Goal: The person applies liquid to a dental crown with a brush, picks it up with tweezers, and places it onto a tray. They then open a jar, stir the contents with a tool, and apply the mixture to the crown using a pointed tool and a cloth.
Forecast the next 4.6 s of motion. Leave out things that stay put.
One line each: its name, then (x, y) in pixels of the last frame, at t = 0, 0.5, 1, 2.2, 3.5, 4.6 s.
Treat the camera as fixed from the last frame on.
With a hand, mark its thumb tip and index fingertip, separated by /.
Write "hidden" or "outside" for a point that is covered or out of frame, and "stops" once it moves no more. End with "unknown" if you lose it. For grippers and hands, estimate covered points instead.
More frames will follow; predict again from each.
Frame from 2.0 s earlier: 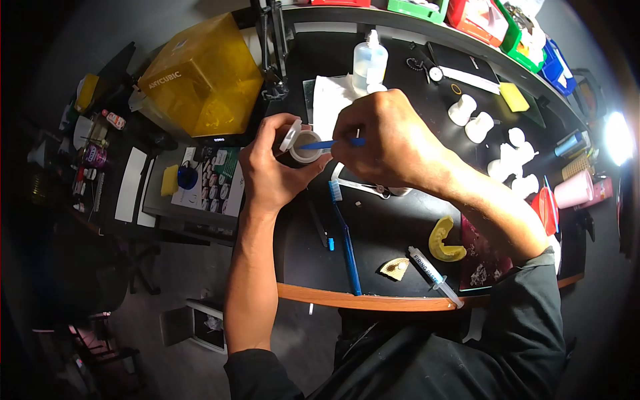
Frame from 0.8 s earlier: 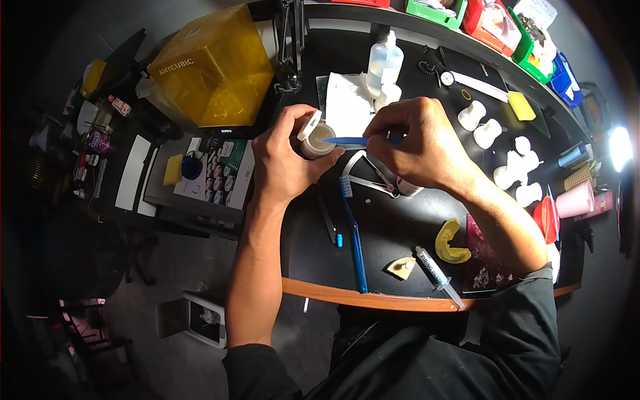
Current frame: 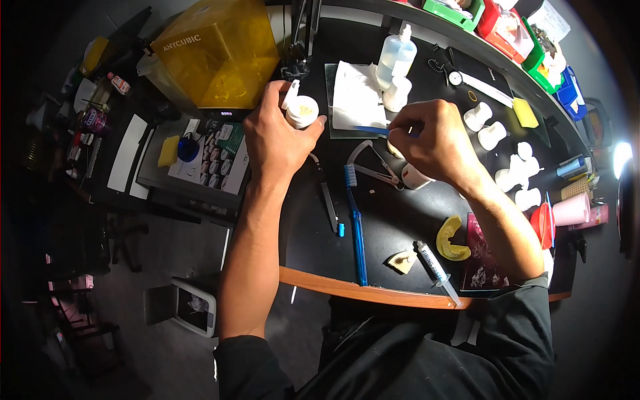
small white flip-top powder jar: (301, 112) (301, 113) (299, 115) hidden (324, 136) (324, 136)
blue plastic mixing spatula: (385, 131) (371, 135) (366, 141) (493, 131) (401, 105) (385, 99)
left hand: (320, 117)/(291, 88) (322, 117)/(292, 88) (322, 117)/(292, 91) (324, 122)/(314, 113) (339, 124)/(338, 115) (355, 102)/(359, 97)
right hand: (398, 132)/(396, 129) (377, 140)/(381, 137) (371, 159)/(375, 155) (507, 139)/(498, 140) (417, 106)/(408, 101) (399, 100)/(393, 92)

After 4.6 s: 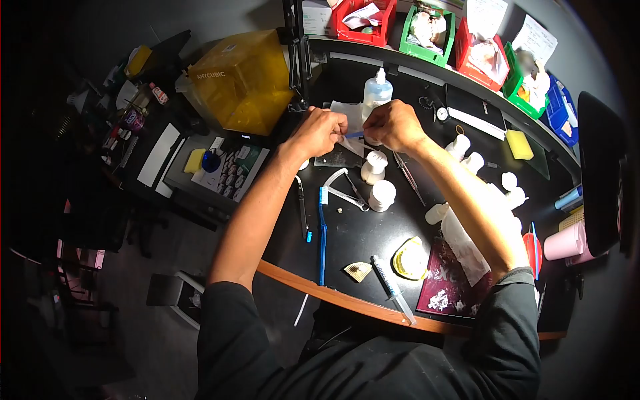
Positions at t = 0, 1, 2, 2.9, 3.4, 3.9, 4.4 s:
blue plastic mixing spatula: (360, 134) (440, 139) (430, 109) (298, 103) (297, 104) (314, 113) (410, 102)
translucent squeeze bottle: (378, 93) (378, 93) (302, 105) (300, 142) (308, 146) (320, 154) (294, 145)
small white bottle cap: (382, 72) (382, 72) (287, 59) hidden hidden hidden hidden
white paper tissue: (349, 125) (350, 125) (339, 149) stops
left hand: (337, 137)/(340, 132) (336, 125)/(340, 118) (315, 104)/(296, 84) (321, 148)/(301, 131) (328, 154)/(310, 131) (339, 163)/(324, 137) (316, 156)/(302, 137)
right hand: (371, 135)/(368, 128) (455, 142)/(449, 136) (436, 131)/(437, 139) (290, 123)/(313, 111) (304, 130)/(318, 116) (316, 137)/(333, 128) (408, 134)/(426, 130)

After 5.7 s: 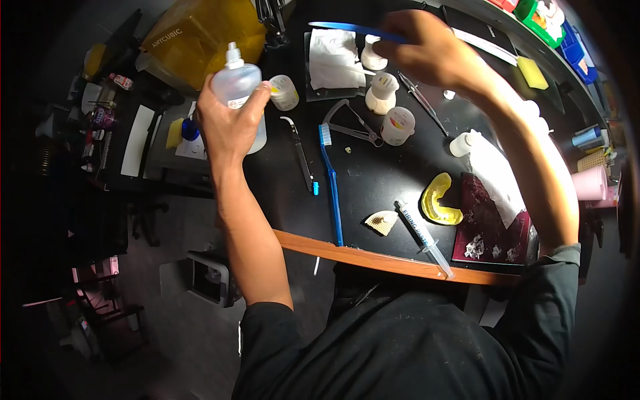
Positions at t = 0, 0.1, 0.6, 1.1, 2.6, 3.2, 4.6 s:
small white flip-top powder jar: (283, 93) (283, 93) (285, 47) (433, 57) stops
blue plastic mixing spatula: (362, 30) (306, 30) (261, 37) (425, 37) (347, 82) (345, 84) (336, 108)
translucent squeeze bottle: (239, 95) (217, 93) (185, 98) (271, 87) (278, 90) (279, 90) (267, 73)
left hand: (267, 82)/(245, 76) (243, 74)/(218, 73) (213, 74)/(185, 86) (277, 98)/(265, 67) (278, 92)/(282, 70) (275, 94)/(284, 71) (277, 81)/(259, 57)
right hand: (375, 52)/(384, 45) (324, 66)/(340, 53) (296, 66)/(315, 54) (425, 58)/(441, 48) (362, 74)/(360, 71) (360, 77)/(359, 74) (346, 113)/(348, 108)

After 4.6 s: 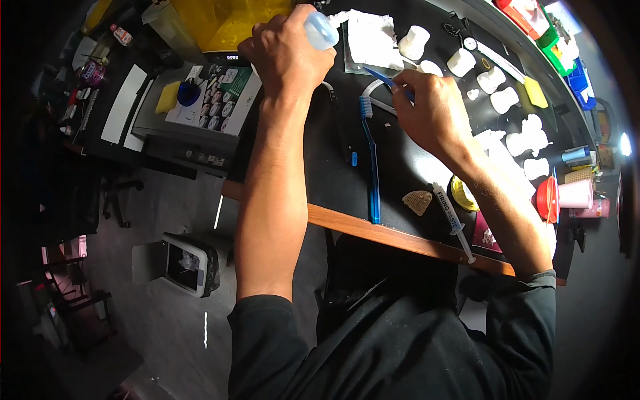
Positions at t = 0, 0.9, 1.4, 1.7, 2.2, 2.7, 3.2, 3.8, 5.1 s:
blue plastic mixing spatula: (388, 82) (376, 82) (375, 81) (375, 82) (375, 82) (377, 84) (387, 82) (388, 77) (383, 87)
translucent squeeze bottle: (318, 32) (321, 32) (321, 32) (322, 32) (320, 36) (317, 44) (323, 54) (321, 54) (319, 41)
left hand: (324, 43)/(316, 13) (324, 45)/(315, 14) (325, 47)/(316, 15) (326, 47)/(318, 17) (321, 48)/(317, 18) (308, 58)/(314, 28) (306, 69)/(322, 39) (309, 69)/(322, 42) (307, 55)/(319, 25)
right hand: (401, 88)/(398, 85) (386, 99)/(390, 99) (383, 99)/(391, 98) (384, 103)/(389, 99) (384, 100)/(389, 97) (385, 105)/(386, 97) (395, 89)/(393, 84) (398, 80)/(393, 82) (387, 98)/(389, 96)

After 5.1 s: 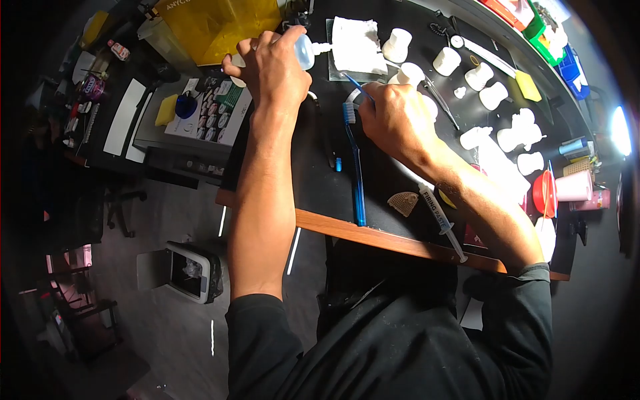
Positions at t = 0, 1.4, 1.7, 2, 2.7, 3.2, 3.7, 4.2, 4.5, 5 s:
blue plastic mixing spatula: (365, 92) (353, 91) stops
translucent squeeze bottle: (302, 52) (308, 53) (309, 53) (311, 53) (312, 53) (313, 53) (313, 53) (307, 41) (303, 35) (304, 34)
left hand: (292, 66)/(301, 36) (298, 65)/(305, 36) (299, 66)/(305, 37) (303, 67)/(306, 37) (302, 68)/(306, 37) (304, 67)/(306, 37) (304, 67)/(306, 39) (317, 48)/(297, 24) (330, 39)/(292, 24) (328, 42)/(290, 23)
right hand: (368, 103)/(372, 101) (361, 109)/(364, 106) (363, 107)/(360, 97) stops

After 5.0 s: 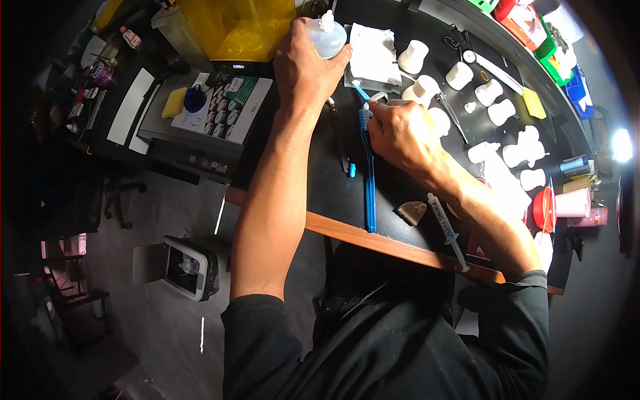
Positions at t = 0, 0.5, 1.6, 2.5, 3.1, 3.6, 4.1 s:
blue plastic mixing spatula: (367, 98) (370, 98) (384, 86) (427, 62) (442, 77) (448, 94) (448, 94)
translucent squeeze bottle: (327, 38) (327, 39) (329, 41) (327, 39) (321, 38) (318, 30) (374, 53)
left hand: (350, 48)/(314, 25) (350, 49)/(314, 26) (356, 49)/(319, 26) (355, 48)/(318, 25) (350, 49)/(309, 26) (358, 37)/(311, 12) (399, 66)/(372, 26)
right hand: (376, 117)/(374, 106) (380, 118)/(375, 105) (390, 108)/(394, 114) (427, 75)/(432, 78) (456, 86)/(456, 79) (482, 82)/(479, 81) (477, 69)/(471, 59)

